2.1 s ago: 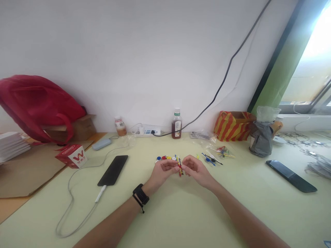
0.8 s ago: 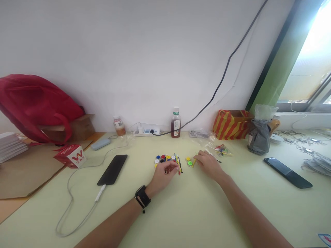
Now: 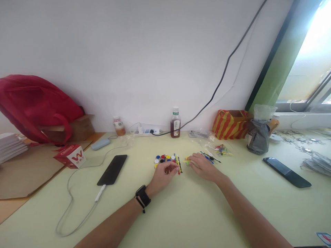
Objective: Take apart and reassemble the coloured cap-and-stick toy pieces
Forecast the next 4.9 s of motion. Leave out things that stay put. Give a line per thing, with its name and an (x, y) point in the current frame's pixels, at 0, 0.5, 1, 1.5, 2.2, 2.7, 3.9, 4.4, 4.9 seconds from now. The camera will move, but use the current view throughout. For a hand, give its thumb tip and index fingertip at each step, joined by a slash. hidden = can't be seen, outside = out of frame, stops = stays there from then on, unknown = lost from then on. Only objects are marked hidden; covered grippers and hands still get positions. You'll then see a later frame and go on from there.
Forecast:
yellow cap: (187, 159) (187, 158) (179, 164) (176, 162) (178, 165) (177, 167) (179, 170) (179, 166) (178, 164)
yellow stick: hidden hidden hidden (192, 166) (179, 165) (177, 168) (179, 169) (180, 167) (179, 165)
left hand: (180, 168)/(181, 170) (180, 168)/(181, 170) (180, 167)/(182, 164) (177, 163)/(178, 159) (181, 169)/(181, 163) (180, 170)/(180, 166) (182, 174)/(180, 171) (180, 169)/(178, 163) (178, 167)/(176, 162)
right hand: (192, 163)/(188, 163) (190, 163)/(187, 160) (182, 167)/(179, 168) (188, 156)/(182, 161) (182, 165)/(183, 164) (181, 168)/(183, 168) (182, 168)/(183, 164) (186, 158)/(184, 157) (185, 161)/(193, 172)

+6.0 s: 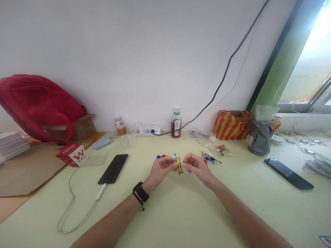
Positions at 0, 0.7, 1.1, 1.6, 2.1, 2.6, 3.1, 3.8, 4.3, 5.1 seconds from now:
yellow cap: (178, 163) (178, 163) (180, 165) hidden hidden hidden hidden hidden (217, 166) (217, 166)
yellow stick: (179, 165) (179, 165) (181, 167) hidden hidden hidden hidden hidden (216, 165) (216, 165)
green cap: hidden (196, 158) (196, 158) (196, 158) (196, 158) (195, 160) (196, 159) (193, 152) (177, 162) (178, 165)
left hand: (178, 166)/(177, 161) (178, 165)/(177, 162) (180, 168)/(178, 164) (180, 166)/(179, 167) (181, 168)/(179, 169) (182, 169)/(180, 170) (181, 169)/(180, 170) (181, 167)/(180, 165) (177, 162)/(178, 159) (177, 161)/(182, 163)
right hand: (184, 165)/(185, 165) (185, 161)/(193, 175) (180, 166)/(181, 167) (198, 167)/(197, 167) (207, 163)/(203, 162) (200, 164)/(197, 167) (197, 158)/(195, 158) (193, 154)/(193, 152) (187, 163)/(183, 163) (183, 165)/(174, 162)

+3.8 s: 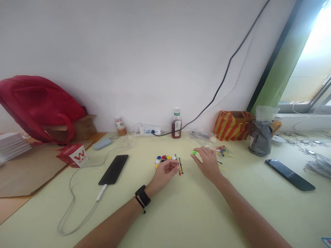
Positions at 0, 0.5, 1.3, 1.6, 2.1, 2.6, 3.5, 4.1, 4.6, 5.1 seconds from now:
green cap: (194, 153) (178, 163) (179, 166) (179, 165) (178, 165) (175, 168) (179, 164) stops
green stick: hidden hidden (182, 168) (180, 161) (174, 167) (172, 170) (179, 166) stops
left hand: (181, 168)/(180, 165) (178, 163)/(178, 160) (177, 162)/(182, 163) (178, 163)/(182, 162) (181, 169)/(180, 164) (181, 171)/(181, 169) (178, 165)/(177, 161) stops
right hand: (193, 155)/(194, 153) (187, 163)/(183, 163) (183, 166)/(175, 163) (185, 163)/(179, 155) (183, 165)/(180, 159) (183, 165)/(181, 159) (187, 164)/(183, 153) (181, 167)/(182, 165) (183, 165)/(186, 147) (182, 165)/(183, 164)

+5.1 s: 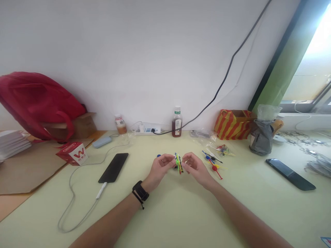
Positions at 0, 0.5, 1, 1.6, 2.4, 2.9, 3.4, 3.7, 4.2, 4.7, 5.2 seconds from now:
red cap-and-stick piece: (215, 168) (215, 168) (211, 170) (207, 172) (208, 168) stops
yellow cap: (217, 166) (217, 166) hidden hidden (210, 163) stops
yellow stick: (218, 167) (218, 167) hidden hidden (211, 164) stops
green cap: (178, 163) (181, 162) (197, 162) (194, 161) stops
green stick: (178, 165) (181, 164) (188, 164) (196, 164) stops
blue and black cap-and-stick pieces: (210, 158) (210, 158) (208, 157) (207, 157) (202, 162) stops
clear plastic bag: hidden hidden hidden hidden (202, 138) (202, 138) (201, 136) (201, 134) (185, 142) (185, 154) (185, 152)
left hand: (177, 162)/(176, 159) (179, 163)/(179, 162) (177, 160)/(179, 164) (177, 162)/(179, 165) (178, 162)/(179, 165) (172, 137)/(172, 136) (167, 145)/(168, 143) (171, 139)/(173, 134) (180, 137)/(177, 140) (177, 135)/(176, 139) (179, 141)/(180, 140)
right hand: (182, 164)/(183, 162) (183, 166)/(184, 169) (200, 160)/(200, 162) (202, 156)/(206, 155) (208, 169)/(205, 160) (204, 143)/(206, 140) unknown

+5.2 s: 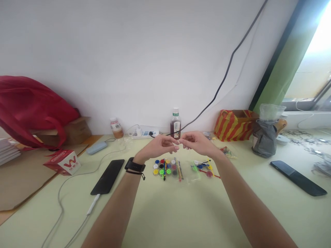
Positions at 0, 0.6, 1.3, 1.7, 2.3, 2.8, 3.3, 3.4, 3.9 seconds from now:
green cap: (195, 168) (195, 168) (195, 168) (195, 168) (195, 168) (195, 168) (195, 168) (194, 168) (192, 140)
green stick: (197, 171) (197, 171) (197, 171) (197, 171) (197, 171) (197, 171) (197, 171) (194, 168) (190, 137)
clear plastic bag: (185, 161) (173, 133) (173, 135) (173, 138) (175, 139) (178, 147) (168, 146) (169, 146) (171, 150)
left hand: (178, 148)/(179, 146) (161, 128)/(162, 128) (161, 130)/(164, 128) (165, 130)/(172, 130) (177, 139)/(174, 123) (181, 156)/(186, 137) (169, 154)/(165, 139) (169, 155)/(166, 140) (170, 162)/(171, 144)
right hand: (180, 140)/(183, 144) (182, 132)/(183, 134) (188, 129)/(184, 131) (185, 141)/(174, 137) (191, 128)/(174, 135) (183, 133)/(176, 142) (199, 175)/(202, 171) (200, 175)/(199, 171) (197, 144)/(197, 146)

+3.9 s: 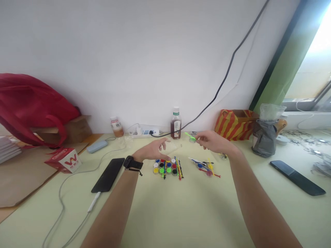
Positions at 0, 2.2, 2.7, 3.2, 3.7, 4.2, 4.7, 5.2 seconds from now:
green cap: (192, 139) hidden hidden (185, 164) (176, 147) (179, 150) (182, 153) (182, 153)
green stick: (190, 136) hidden hidden (185, 165) (177, 147) (180, 149) (183, 152) (183, 152)
blue and black cap-and-stick pieces: (202, 165) (202, 165) (202, 165) (202, 165) (202, 165) (204, 163) (210, 124) (196, 130)
white cap-and-stick piece: hidden hidden hidden (180, 156) (174, 144) (176, 146) (178, 154) (179, 153)
clear plastic bag: (171, 149) hidden (173, 155) (187, 159) (180, 140) (177, 142) (181, 152) (182, 152)
right hand: (197, 143)/(197, 145) (198, 128)/(199, 130) (187, 145)/(186, 144) (197, 141)/(198, 145) (206, 131)/(202, 130) (200, 164)/(199, 162) (212, 120)/(214, 121) (194, 125)/(199, 127)

